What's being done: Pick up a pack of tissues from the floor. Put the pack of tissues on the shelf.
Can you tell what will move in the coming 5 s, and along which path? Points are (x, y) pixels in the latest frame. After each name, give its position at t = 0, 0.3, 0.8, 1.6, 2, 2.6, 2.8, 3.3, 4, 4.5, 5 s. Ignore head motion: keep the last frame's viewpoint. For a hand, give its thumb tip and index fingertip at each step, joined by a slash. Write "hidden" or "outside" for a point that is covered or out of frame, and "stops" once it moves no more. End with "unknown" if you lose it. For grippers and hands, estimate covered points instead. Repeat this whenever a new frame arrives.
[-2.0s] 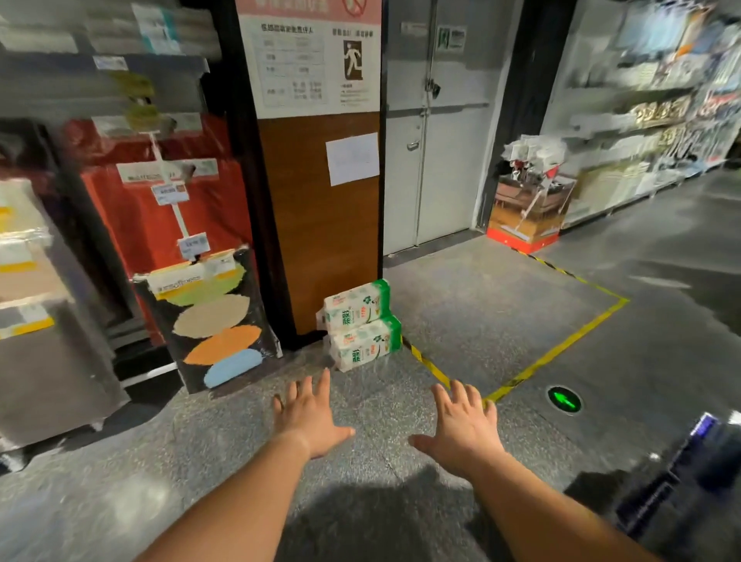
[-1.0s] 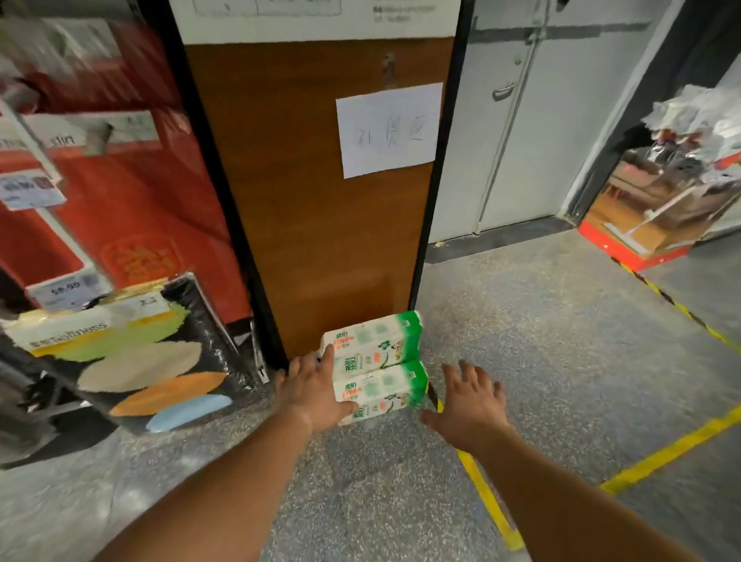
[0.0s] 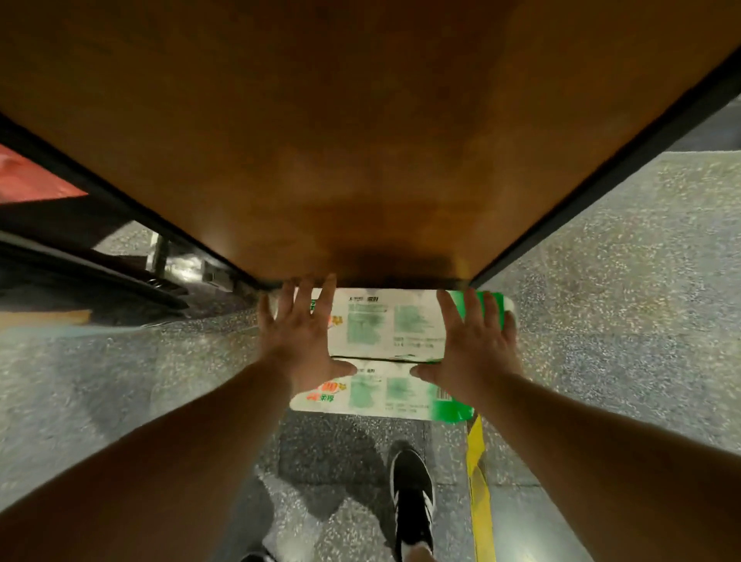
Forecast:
white and green tissue pack: (388, 323) (388, 325) (327, 333) hidden hidden hidden hidden hidden hidden hidden hidden
left hand: (357, 364)/(328, 270) (353, 359)/(346, 276) (272, 379)/(245, 285) unknown
right hand: (411, 364)/(445, 284) (417, 364)/(424, 282) (370, 376)/(349, 287) unknown

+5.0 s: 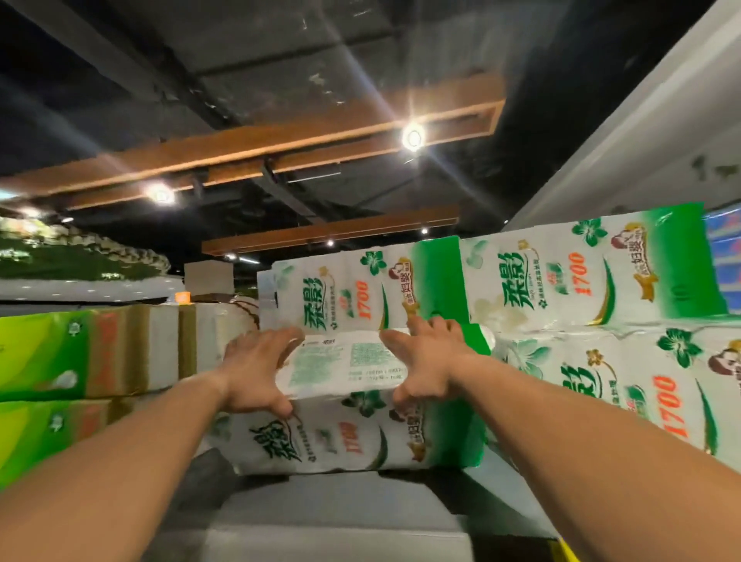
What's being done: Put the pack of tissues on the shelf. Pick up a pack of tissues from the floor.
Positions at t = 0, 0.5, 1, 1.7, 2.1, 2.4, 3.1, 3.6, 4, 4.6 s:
white and green tissue pack: (351, 400) (346, 401) (351, 405) (295, 428) (295, 428) (295, 428) hidden hidden hidden hidden
left hand: (293, 413)/(303, 336) (326, 398)/(330, 346) (331, 399)/(323, 344) (392, 395)/(383, 329) outside/(595, 432) unknown
right hand: (389, 400)/(380, 331) (369, 390)/(399, 347) (371, 391)/(400, 352) (400, 394)/(442, 335) outside unknown

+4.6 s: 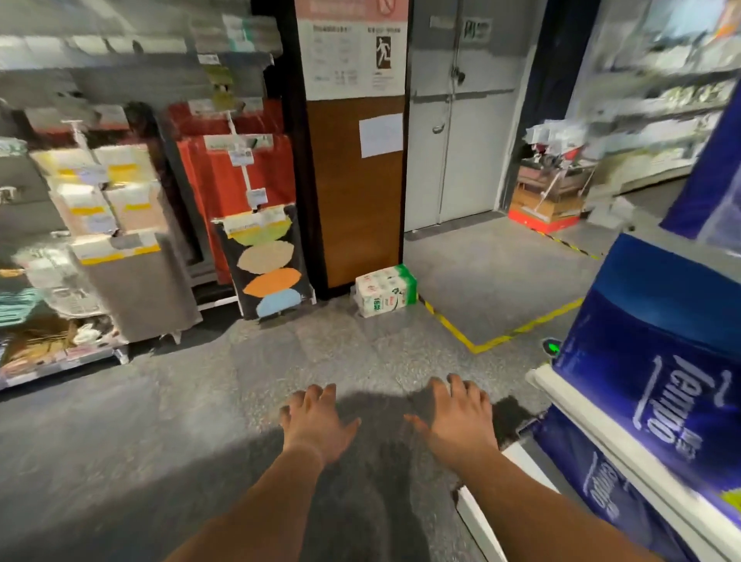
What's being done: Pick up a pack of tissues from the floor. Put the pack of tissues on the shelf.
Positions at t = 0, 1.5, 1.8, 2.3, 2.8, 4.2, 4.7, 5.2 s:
white and green tissue pack: (387, 293) (387, 293) (387, 293) (387, 293) (388, 294) (325, 208) (289, 128) (231, 104)
left hand: (358, 416)/(332, 385) (391, 210)/(379, 208) (385, 208)/(375, 208) (385, 237)/(373, 234) (387, 291)/(374, 278) (336, 205)/(313, 191) (316, 125)/(280, 89) (268, 100)/(214, 40)
right hand: (405, 413)/(431, 382) (412, 197)/(420, 193) (404, 202)/(410, 199) (400, 235)/(400, 230) (399, 284)/(395, 273) (347, 193)/(330, 179) (313, 119)/(287, 90) (250, 95)/(213, 50)

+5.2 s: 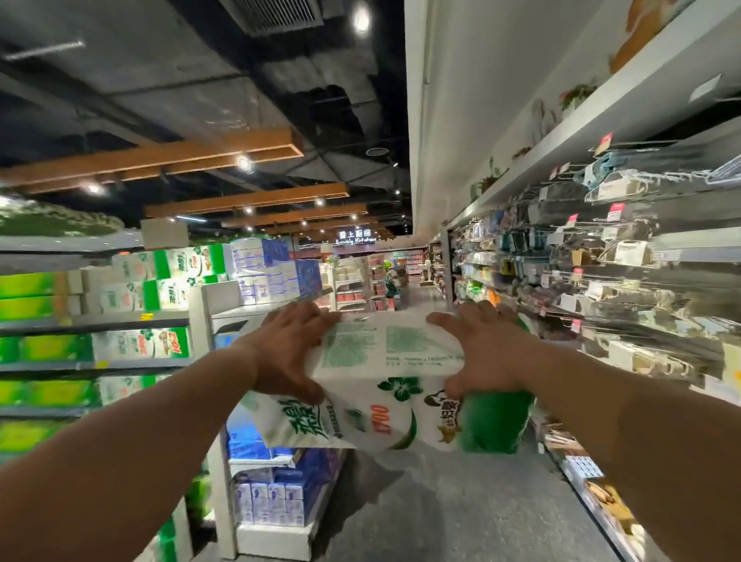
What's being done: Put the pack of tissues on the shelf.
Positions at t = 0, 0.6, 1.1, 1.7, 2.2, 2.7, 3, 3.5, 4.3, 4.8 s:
white and green tissue pack: (384, 380) (224, 341) (170, 323) (113, 303) (110, 279) (144, 263) (162, 261) (177, 261) (182, 262) (176, 262)
left hand: (325, 398)/(339, 309) (185, 355)/(188, 300) (137, 334)/(140, 294) (89, 311)/(89, 280) (82, 291)/(87, 264) (132, 271)/(131, 248) (153, 266)/(156, 245) (167, 260)/(169, 249) (172, 257)/(171, 248) (171, 257)/(166, 242)
right hand: (443, 389)/(427, 310) (260, 336)/(248, 295) (195, 318)/(189, 289) (135, 302)/(131, 279) (126, 283)/(124, 262) (159, 268)/(156, 250) (175, 261)/(174, 245) (187, 252)/(193, 243) stops

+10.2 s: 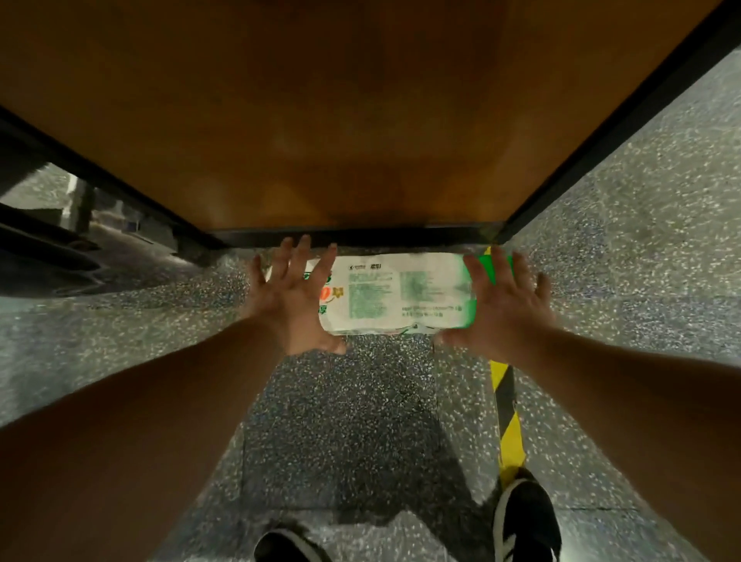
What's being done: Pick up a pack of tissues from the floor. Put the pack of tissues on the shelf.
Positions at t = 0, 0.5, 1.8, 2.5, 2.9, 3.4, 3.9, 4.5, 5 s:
left hand: (347, 348)/(329, 240) (342, 332)/(341, 243) unknown
right hand: (432, 337)/(469, 250) (443, 325)/(442, 241) unknown

